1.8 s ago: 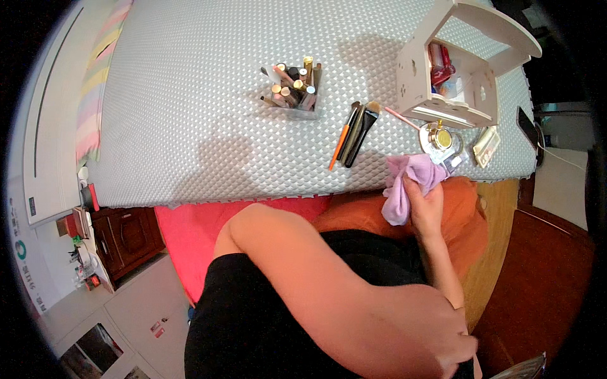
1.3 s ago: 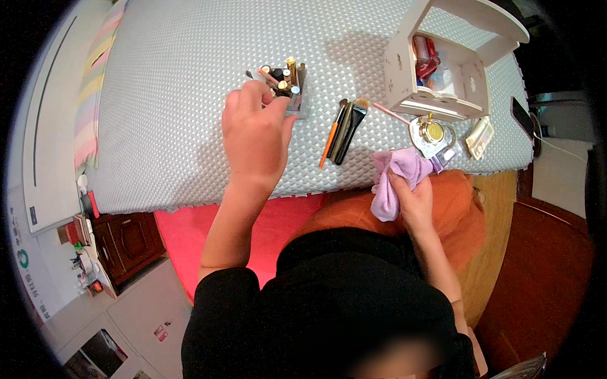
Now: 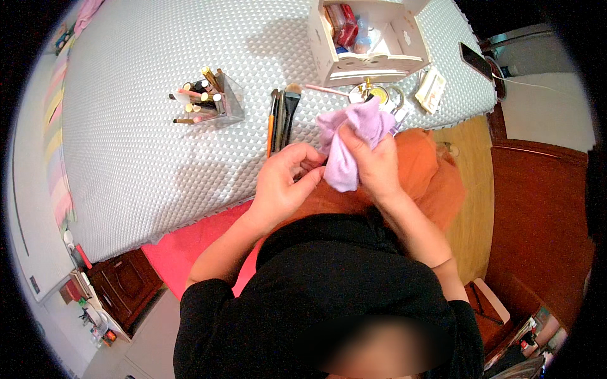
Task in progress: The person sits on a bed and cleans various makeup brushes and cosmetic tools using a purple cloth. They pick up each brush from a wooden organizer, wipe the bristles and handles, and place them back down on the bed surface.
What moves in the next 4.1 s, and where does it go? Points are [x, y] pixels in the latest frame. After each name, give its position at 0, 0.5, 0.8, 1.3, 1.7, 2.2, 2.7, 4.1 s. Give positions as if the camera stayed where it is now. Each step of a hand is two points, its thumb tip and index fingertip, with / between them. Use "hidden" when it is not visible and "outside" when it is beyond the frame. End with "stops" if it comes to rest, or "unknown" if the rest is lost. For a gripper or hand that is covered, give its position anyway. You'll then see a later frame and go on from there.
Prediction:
purple cloth: [351, 138] [349, 141] [374, 122] [368, 141] [364, 144] [359, 148] [357, 148] [353, 142]
thin black makeup brush: [346, 132] [344, 130] [340, 155] [271, 120] [278, 117] stops
pink makeup brush: [194, 119] [194, 119] [194, 119] [194, 119] [194, 119] [194, 119] [183, 124] hidden
left hand: [320, 171]/[321, 164] [326, 171]/[325, 164] [316, 183]/[315, 175] [267, 150]/[262, 147] [278, 150]/[269, 147] [209, 122]/[195, 113] [172, 133]/[162, 129] [330, 169]/[330, 163]
right hand: [341, 130]/[340, 120] [335, 137]/[337, 125] [371, 110]/[369, 102] [365, 130]/[363, 123] [360, 135]/[358, 126] [356, 139]/[354, 130] [352, 140]/[352, 129] [343, 134]/[345, 125]

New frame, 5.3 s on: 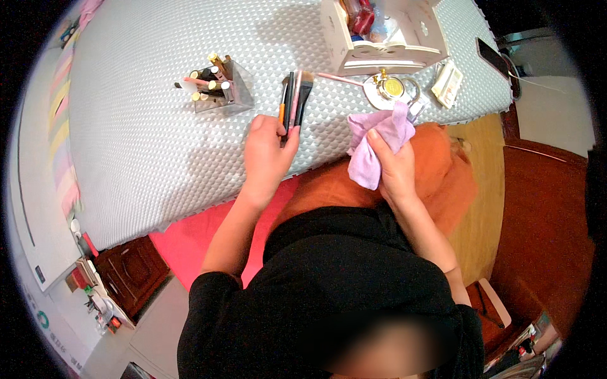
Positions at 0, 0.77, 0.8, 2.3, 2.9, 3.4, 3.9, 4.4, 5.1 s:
purple cloth: [376, 139] [372, 142] [372, 142] [351, 159] [364, 138] [416, 114] [367, 145] [363, 149] [359, 152]
thin olive-gold makeup brush: hidden hidden hidden [308, 86] [315, 114] [320, 131] [284, 100] [280, 101] [278, 104]
left hand: [294, 130]/[281, 134] [227, 108]/[220, 96] [226, 108]/[220, 96] [315, 107]/[321, 101] [340, 148]/[347, 139] [308, 153]/[309, 150] [288, 116]/[280, 109] [279, 122]/[276, 109] [236, 105]/[222, 95]
right hand: [372, 132]/[373, 123] [367, 135]/[368, 128] [367, 136]/[368, 128] [332, 166]/[332, 145] [347, 137]/[351, 118] [414, 99]/[406, 93] [359, 140]/[362, 130] [355, 144]/[357, 136] [352, 147]/[353, 138]

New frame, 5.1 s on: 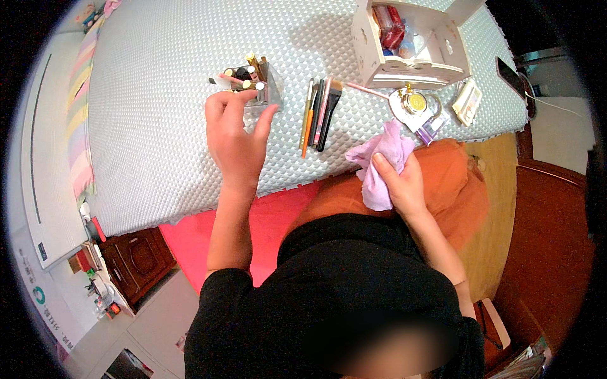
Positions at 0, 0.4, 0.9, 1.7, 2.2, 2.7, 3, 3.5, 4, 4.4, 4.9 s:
purple cloth: [381, 162] [380, 162] [359, 155] [375, 176] [372, 175] stops
silver and gray makeup brush: hidden [232, 101] [266, 98] [314, 98] [319, 111] stops
left hand: [267, 106]/[255, 95] [223, 106]/[219, 100] [338, 132]/[335, 125] [271, 89]/[270, 81] [304, 136]/[302, 133] [313, 137]/[309, 130] [271, 110]/[266, 98] [261, 99]/[259, 86] [262, 101]/[261, 89] [260, 102]/[258, 93] [266, 105]/[216, 87]
right hand: [376, 156]/[376, 148] [377, 155]/[378, 143] [344, 159]/[345, 136] [363, 175]/[363, 161] [362, 176]/[363, 163] stops

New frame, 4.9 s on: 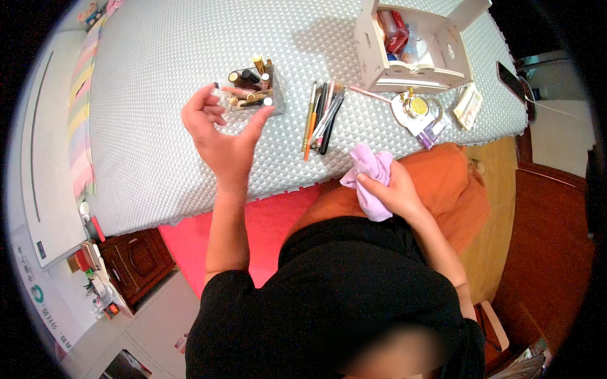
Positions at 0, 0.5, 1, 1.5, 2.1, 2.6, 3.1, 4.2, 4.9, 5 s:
purple cloth: [370, 178] [372, 174] [415, 169] [434, 175] [429, 182] [430, 191] [469, 183] [463, 197] [464, 198] [471, 195]
clear holder with cosmetic pencils: [255, 89] [256, 91] [334, 109] [382, 122] [400, 125] stops
gold cosmetic pencil: hidden hidden hidden hidden [401, 134] [407, 125] [463, 149] [468, 185] [469, 181] [467, 186]
dark olive eyebrow pencil: hidden hidden [364, 95] [402, 119] [417, 120] stops
left hand: [270, 108]/[220, 89] [271, 117]/[247, 90] [343, 140]/[324, 102] [381, 149]/[367, 94] [389, 143]/[394, 125] [375, 141]/[378, 126] [435, 193]/[442, 177] [433, 202]/[438, 194] [435, 210]/[435, 214] [433, 208]/[432, 205]
right hand: [360, 178]/[365, 164] [363, 174]/[366, 160] [408, 168]/[411, 152] [429, 171]/[430, 161] [425, 180]/[425, 167] [442, 183]/[443, 154] [496, 195]/[487, 156] [458, 195]/[475, 169] [461, 196]/[474, 170] [472, 192]/[481, 169]

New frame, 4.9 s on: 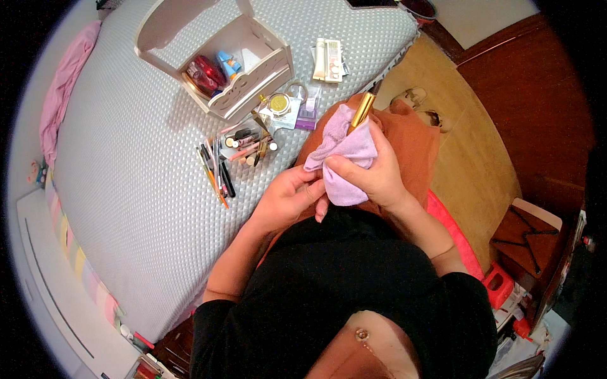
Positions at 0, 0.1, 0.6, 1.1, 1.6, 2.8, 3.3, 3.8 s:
purple cloth: [343, 155] [348, 147] [336, 153] [359, 127] [343, 138] [322, 150] [324, 152] [325, 158]
gold cosmetic pencil: [348, 133] [352, 137] [343, 128] [343, 123] [319, 112] [323, 119] [330, 121] [324, 130]
left hand: [326, 185]/[336, 186] [326, 184]/[329, 180] [322, 177]/[318, 169] [325, 174]/[335, 174] [316, 165]/[323, 164] [307, 156]/[321, 142] [319, 169]/[320, 136] [315, 171]/[324, 153]
right hand: [332, 159]/[340, 121] [339, 147]/[346, 114] [329, 149]/[336, 118] [355, 137]/[372, 112] [352, 141]/[350, 126] [327, 155]/[316, 124] [334, 155]/[321, 133] [331, 164]/[323, 137]

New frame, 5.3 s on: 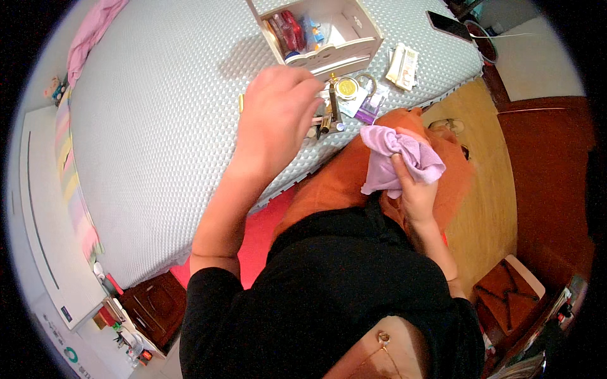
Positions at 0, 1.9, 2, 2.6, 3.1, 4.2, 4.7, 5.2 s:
purple cloth: [398, 158] [439, 147] [438, 147] [406, 136] [419, 128] [413, 152] [433, 148] [407, 154]
dark olive eyebrow pencil: [334, 103] [403, 149] [402, 148] [384, 162] [392, 152] [396, 132] [385, 167] [245, 127]
left hand: [315, 102]/[317, 89] [375, 179]/[380, 167] [376, 180]/[380, 169] [376, 172]/[387, 147] [378, 176]/[391, 145] [375, 173]/[372, 167] [340, 195]/[343, 191] [246, 149]/[243, 157]
right hand: [393, 156]/[399, 133] [415, 137]/[431, 116] [415, 138]/[430, 117] [400, 150]/[414, 117] [417, 138]/[428, 110] [387, 153]/[395, 133] [432, 135]/[429, 123] [410, 145]/[408, 130]

